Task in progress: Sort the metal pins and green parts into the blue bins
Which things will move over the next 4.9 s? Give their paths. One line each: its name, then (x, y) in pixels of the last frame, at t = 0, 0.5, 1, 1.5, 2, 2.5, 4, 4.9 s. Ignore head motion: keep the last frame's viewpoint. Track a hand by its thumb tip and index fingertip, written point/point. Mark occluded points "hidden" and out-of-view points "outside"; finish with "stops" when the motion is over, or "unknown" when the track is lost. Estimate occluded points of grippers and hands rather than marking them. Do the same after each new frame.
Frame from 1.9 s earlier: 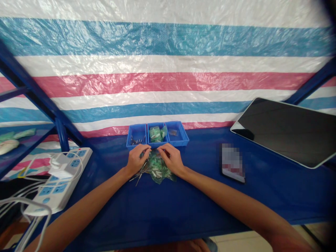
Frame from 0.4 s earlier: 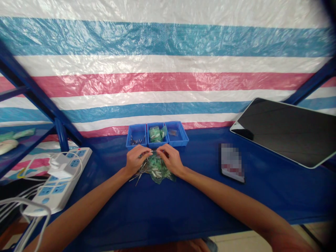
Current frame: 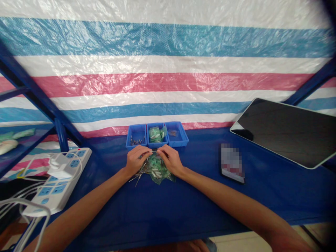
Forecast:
metal pin: (154, 151) (153, 152) (154, 149) (153, 152) (154, 150) (139, 137) hidden hidden
left hand: (151, 154)/(151, 153) (151, 154)/(151, 153) (149, 152)/(152, 147) (150, 153)/(151, 148) (150, 153)/(151, 152) (136, 141)/(135, 141) (143, 148)/(146, 150) (143, 148)/(146, 150)
right hand: (159, 152)/(157, 154) (158, 153)/(156, 155) (161, 151)/(156, 151) (157, 155)/(154, 152) (159, 152)/(157, 153) (161, 151)/(157, 151) (165, 152)/(171, 151) (164, 156)/(170, 150)

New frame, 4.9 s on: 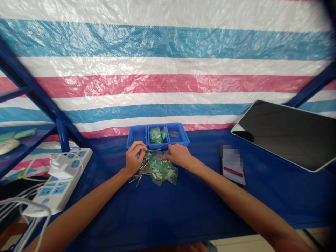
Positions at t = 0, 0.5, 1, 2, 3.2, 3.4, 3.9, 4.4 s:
small green parts bag: (164, 158) (164, 158) (163, 157) (158, 147) (155, 153) stops
left hand: (144, 149)/(147, 151) (145, 149)/(148, 151) (145, 149)/(148, 152) (148, 151)/(149, 146) (149, 156)/(152, 150) (152, 156)/(152, 154) (148, 154)/(151, 154) (148, 154)/(153, 150)
right hand: (165, 157)/(170, 152) (165, 152)/(166, 153) (165, 158)/(172, 153) (161, 146)/(159, 142) (161, 153)/(158, 156) (159, 155)/(159, 158) (161, 154)/(158, 153) (160, 154)/(163, 159)

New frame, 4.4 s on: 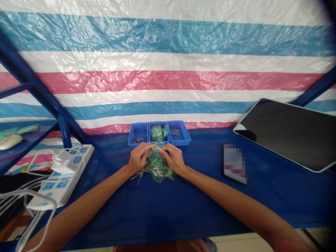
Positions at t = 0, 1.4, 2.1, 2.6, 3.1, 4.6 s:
pile of green parts bags: (161, 169) (161, 169) (161, 169) (161, 169) (161, 169) (158, 161)
pile of metal pins: (143, 170) (143, 170) (143, 170) (143, 170) (143, 170) (148, 158)
left hand: (149, 152)/(155, 147) (150, 150)/(150, 150) (147, 147)/(148, 143) (147, 147)/(150, 146) (146, 144)/(149, 144) (155, 167)/(156, 151)
right hand: (161, 151)/(164, 156) (164, 151)/(161, 144) (159, 174)/(149, 176) unknown

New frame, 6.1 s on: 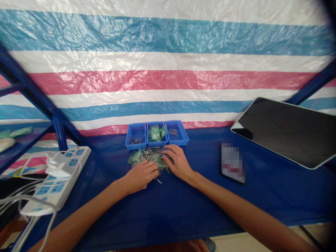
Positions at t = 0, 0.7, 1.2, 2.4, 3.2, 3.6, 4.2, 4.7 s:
pile of metal pins: (149, 157) (145, 162) stops
left hand: (154, 175)/(157, 176) (149, 149)/(152, 148) (150, 148)/(150, 147) (149, 150)/(151, 149) (147, 149)/(151, 146) (150, 150)/(151, 145) (151, 150)/(151, 148) (150, 150)/(150, 151)
right hand: (166, 157)/(162, 154) (158, 150)/(156, 149) (159, 148)/(158, 148) (159, 149)/(158, 147) (161, 148)/(156, 147) (161, 148)/(157, 146) (161, 148)/(159, 150) (159, 150)/(158, 152)

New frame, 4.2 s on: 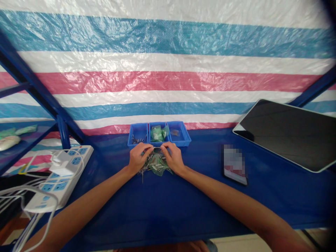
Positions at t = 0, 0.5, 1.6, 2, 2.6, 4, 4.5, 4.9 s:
metal pin: (157, 147) (156, 149) (144, 137) hidden hidden hidden hidden hidden
left hand: (153, 150)/(153, 148) (152, 150)/(152, 151) (141, 141)/(140, 139) (144, 143)/(145, 142) (144, 145)/(147, 145) (153, 150)/(153, 149) stops
right hand: (163, 148)/(161, 150) (161, 150)/(160, 152) (160, 150)/(157, 153) (159, 152)/(157, 153) (164, 162)/(162, 157) (161, 150)/(159, 149) (161, 150)/(159, 149) (162, 150)/(160, 153)

